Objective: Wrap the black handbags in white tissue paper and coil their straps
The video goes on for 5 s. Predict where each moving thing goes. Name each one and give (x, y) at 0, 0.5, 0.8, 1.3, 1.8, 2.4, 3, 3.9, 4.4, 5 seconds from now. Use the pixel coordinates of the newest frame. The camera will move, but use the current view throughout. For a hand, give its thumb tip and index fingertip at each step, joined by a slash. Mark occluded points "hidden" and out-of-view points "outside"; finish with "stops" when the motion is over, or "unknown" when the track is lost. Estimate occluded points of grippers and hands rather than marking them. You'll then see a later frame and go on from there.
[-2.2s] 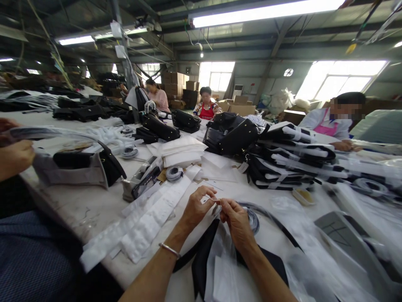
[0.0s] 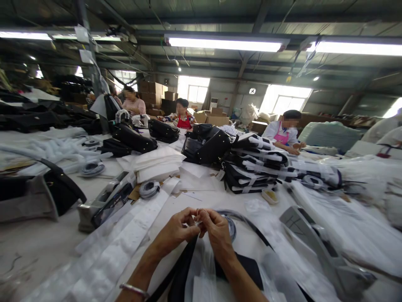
brown paper hang tag with string: (197, 222) (195, 233) (193, 240) (221, 260) (216, 257) (210, 252) hidden hidden hidden hidden
black handbag in white tissue: (210, 277) (210, 277) (210, 277) (214, 294) (207, 279) (206, 277) (207, 277) (211, 289) stops
left hand: (203, 227)/(202, 219) (199, 225)/(195, 229) (198, 220)/(197, 224) (198, 222)/(199, 227) (198, 229)/(201, 224) (191, 223)/(191, 225) (193, 219)/(191, 221) (195, 221)/(192, 222) (196, 218)/(195, 220) (197, 219)/(196, 218)
right hand: (201, 211)/(196, 216) (214, 208)/(209, 213) (220, 204)/(215, 210) (207, 229)/(206, 230) (198, 233)/(193, 235) (202, 238)/(197, 232) (200, 236)/(197, 223) (202, 226)/(204, 225) (193, 227)/(197, 232) (196, 221)/(199, 222)

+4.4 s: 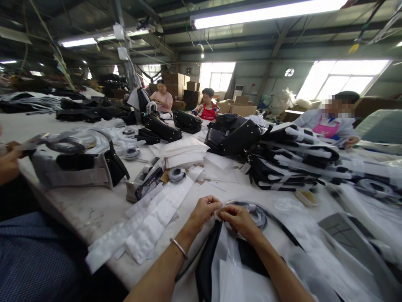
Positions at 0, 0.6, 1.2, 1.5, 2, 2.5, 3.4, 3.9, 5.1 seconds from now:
brown paper hang tag with string: hidden hidden hidden (216, 201) (208, 221) (206, 219) (211, 205) hidden hidden
coiled strap in translucent wrap: (256, 216) (256, 216) (256, 216) (256, 216) (256, 216) (248, 222) (237, 215) (236, 220) (234, 220)
brown cardboard strip: hidden hidden hidden hidden hidden hidden (220, 174) (227, 189) (230, 188)
brown cardboard strip: hidden hidden hidden hidden hidden hidden (222, 172) (230, 186) (231, 185)
left hand: (221, 205)/(219, 207) (222, 207)/(221, 206) (218, 198)/(218, 203) (214, 191)/(214, 197) (215, 197)/(211, 204) (208, 198)/(210, 200) (225, 174)/(220, 177) (230, 190)/(224, 195) (230, 197)/(228, 194)
right hand: (218, 213)/(221, 218) (221, 208)/(223, 209) (221, 208)/(219, 203) (220, 212)/(218, 211) (233, 203)/(229, 202) (248, 213)/(242, 207) (234, 207)/(228, 204) (227, 206)/(230, 210) (230, 205)/(229, 211)

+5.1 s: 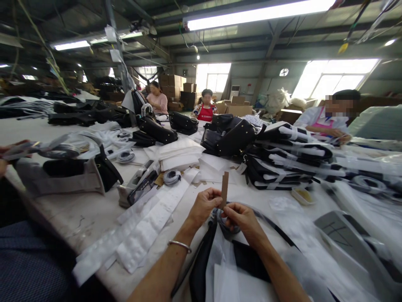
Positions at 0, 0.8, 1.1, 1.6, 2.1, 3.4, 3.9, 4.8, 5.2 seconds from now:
coiled strap in translucent wrap: (227, 224) (227, 221) (230, 222) (229, 221) (233, 222) (230, 220) (228, 220) (231, 220) (235, 219)
black handbag in white tissue: (230, 268) (227, 256) (230, 263) (230, 271) (233, 272) stops
brown cardboard strip: (224, 190) (213, 188) (219, 195) (234, 211) (229, 207) (228, 203) (226, 203) hidden hidden
brown cardboard strip: (225, 186) (240, 184) hidden hidden hidden hidden hidden hidden hidden
left hand: (224, 199)/(223, 196) (215, 198)/(213, 194) (223, 201)/(217, 201) (224, 199)/(222, 204) (226, 217)/(224, 202) (226, 208)/(228, 201) (225, 207)/(228, 200) (229, 214)/(226, 207) (232, 204)/(227, 204)
right hand: (224, 207)/(224, 213) (240, 198)/(241, 203) (244, 195)/(252, 187) (233, 206)/(227, 201) (236, 206)/(238, 208) (237, 211)/(233, 212) (237, 212)/(233, 213) (238, 210)/(235, 211) (241, 209)/(237, 210)

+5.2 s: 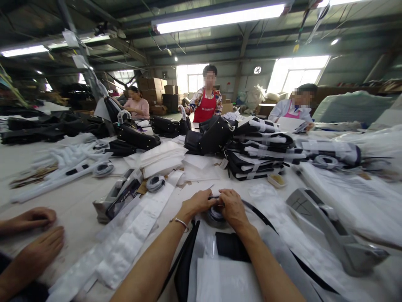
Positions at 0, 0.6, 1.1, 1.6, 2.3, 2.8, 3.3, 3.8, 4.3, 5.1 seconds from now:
left hand: (215, 199)/(211, 200) (216, 205)/(212, 202) (218, 200)/(213, 203) (220, 192)/(217, 197) (214, 191)/(213, 194) (213, 197)/(213, 200) (215, 200)/(215, 202) (216, 203)/(216, 203) (215, 206)/(216, 204) (214, 205)/(212, 198)
right hand: (223, 203)/(220, 204) (225, 203)/(222, 200) (223, 201)/(218, 196) (222, 199)/(217, 192) (219, 198)/(216, 196) (218, 202)/(216, 203) (216, 205)/(220, 205) (214, 206)/(220, 201) (214, 209)/(218, 203) (213, 199)/(214, 201)

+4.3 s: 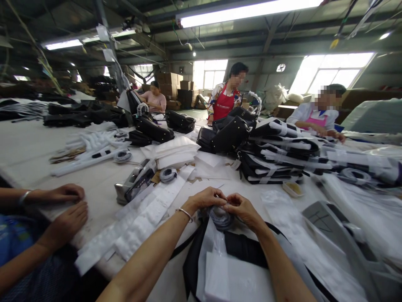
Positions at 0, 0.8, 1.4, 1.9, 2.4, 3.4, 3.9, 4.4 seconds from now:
black handbag in white tissue: (235, 262) (235, 261) (234, 261) (236, 263) (236, 261) (236, 260) (235, 261) (220, 246)
right hand: (224, 207)/(228, 202) (224, 197)/(224, 200) (220, 207)/(220, 201) (221, 206)/(225, 200) (222, 202)/(224, 202) (222, 201)/(224, 202) (223, 201)/(226, 202) (225, 203)/(226, 198)

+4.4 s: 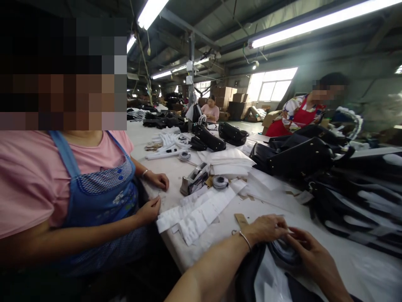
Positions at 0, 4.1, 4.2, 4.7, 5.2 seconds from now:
black handbag in white tissue: (276, 285) outside outside outside outside
left hand: (289, 235)/(289, 233) (289, 236)/(287, 233) (289, 236)/(287, 233) (281, 232)/(285, 232) (279, 231)/(283, 231)

